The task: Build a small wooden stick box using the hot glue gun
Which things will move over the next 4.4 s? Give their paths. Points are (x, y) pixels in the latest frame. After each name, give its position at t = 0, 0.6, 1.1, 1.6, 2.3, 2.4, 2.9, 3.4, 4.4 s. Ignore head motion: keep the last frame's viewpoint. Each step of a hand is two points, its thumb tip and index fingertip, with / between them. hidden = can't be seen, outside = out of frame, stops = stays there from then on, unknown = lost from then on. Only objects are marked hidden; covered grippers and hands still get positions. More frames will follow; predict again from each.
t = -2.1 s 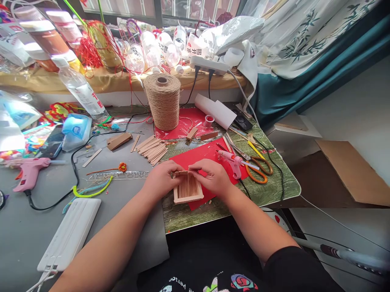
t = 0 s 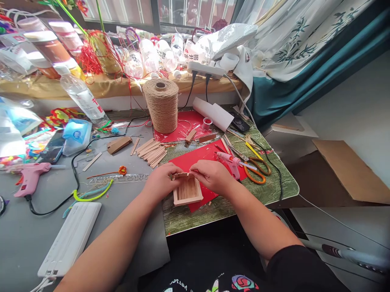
right hand: (192, 173)/(190, 174) (190, 177)/(190, 176) (189, 176)/(188, 177) (188, 175)/(188, 176) (191, 177)/(191, 177) (191, 177)/(191, 177) (190, 174)/(189, 176) (189, 174)/(185, 175) (192, 168)/(193, 159)

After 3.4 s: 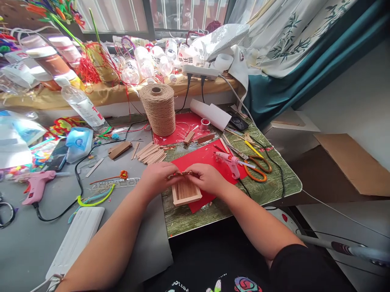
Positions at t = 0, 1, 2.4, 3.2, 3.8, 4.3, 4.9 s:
left hand: (182, 176)/(179, 175) (179, 176)/(177, 177) (172, 179)/(175, 180) (173, 178)/(179, 180) (179, 176)/(180, 182) (175, 177)/(181, 181) (181, 176)/(184, 178)
right hand: (187, 176)/(183, 177) (190, 169)/(191, 161) (178, 176)/(173, 175) (177, 174)/(175, 175) (184, 174)/(181, 174) (182, 173)/(180, 174) (186, 172)/(186, 172)

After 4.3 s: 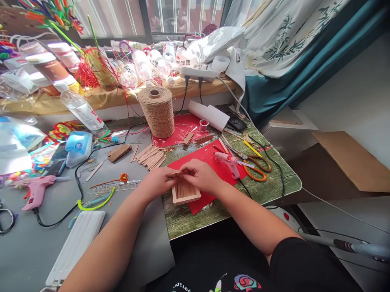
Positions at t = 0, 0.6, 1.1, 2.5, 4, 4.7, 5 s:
right hand: (181, 175)/(179, 175) (186, 173)/(185, 173) (185, 173)/(182, 174) (185, 180)/(188, 178) (187, 190)/(187, 192) (185, 192)/(186, 197) (191, 181)/(187, 182)

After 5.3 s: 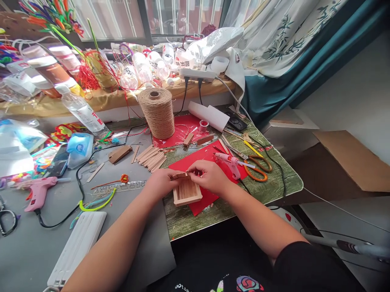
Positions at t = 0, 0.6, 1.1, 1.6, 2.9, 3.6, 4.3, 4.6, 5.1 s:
right hand: (192, 174)/(189, 176) (190, 175)/(188, 175) (191, 175)/(189, 176) (190, 175)/(188, 177) (202, 175)/(199, 173) (191, 174)/(182, 171) (192, 175)/(189, 174) stops

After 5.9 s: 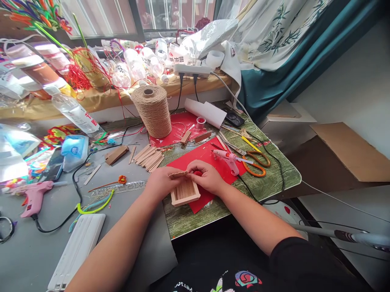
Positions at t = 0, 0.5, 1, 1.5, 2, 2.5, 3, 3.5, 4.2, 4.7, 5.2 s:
single wooden craft stick: hidden hidden (148, 158) (152, 154) (191, 170) (185, 176) (186, 175) (187, 177) (186, 177) (188, 177) (189, 177)
right hand: (187, 175)/(187, 174) (173, 158)/(171, 156) (154, 162)/(156, 165) (153, 154)/(153, 156) (196, 167)/(192, 159) (191, 176)/(179, 171) (190, 176)/(180, 168) (190, 176)/(185, 173) (190, 177)/(181, 171) (190, 175)/(185, 172) (192, 174)/(186, 172)

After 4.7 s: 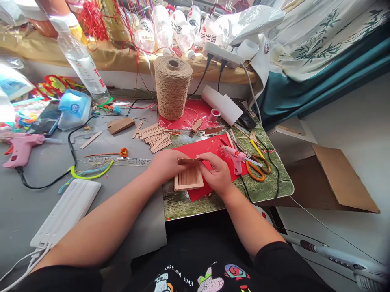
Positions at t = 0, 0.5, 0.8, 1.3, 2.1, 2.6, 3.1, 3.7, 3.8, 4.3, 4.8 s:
bunch of wooden craft sticks: (188, 164) (188, 164) (189, 163) (189, 163) (189, 162) (189, 161) (189, 161) (189, 161) (189, 160) (173, 140) (167, 138)
single wooden craft stick: (199, 164) (199, 164) (199, 164) (199, 164) (199, 163) (199, 161) (199, 162) (201, 162) (202, 161) (216, 148) (211, 146)
left hand: (192, 164)/(191, 164) (192, 164)/(191, 164) (191, 164)/(189, 165) (190, 164)/(190, 165) (190, 163)/(191, 164) (189, 165)/(188, 166) (184, 163)/(185, 163) (186, 161)/(188, 161) (188, 160)/(188, 162) (179, 139)/(176, 141) (171, 142)/(165, 144)
right hand: (201, 163)/(197, 158) (201, 162)/(197, 159) (201, 163)/(195, 159) (200, 163)/(197, 165) (196, 162)/(192, 160) (190, 163)/(188, 160) (191, 162)/(188, 160) (193, 161)/(189, 161) (196, 160)/(191, 159) (218, 142)/(211, 142) (205, 146)/(204, 142)

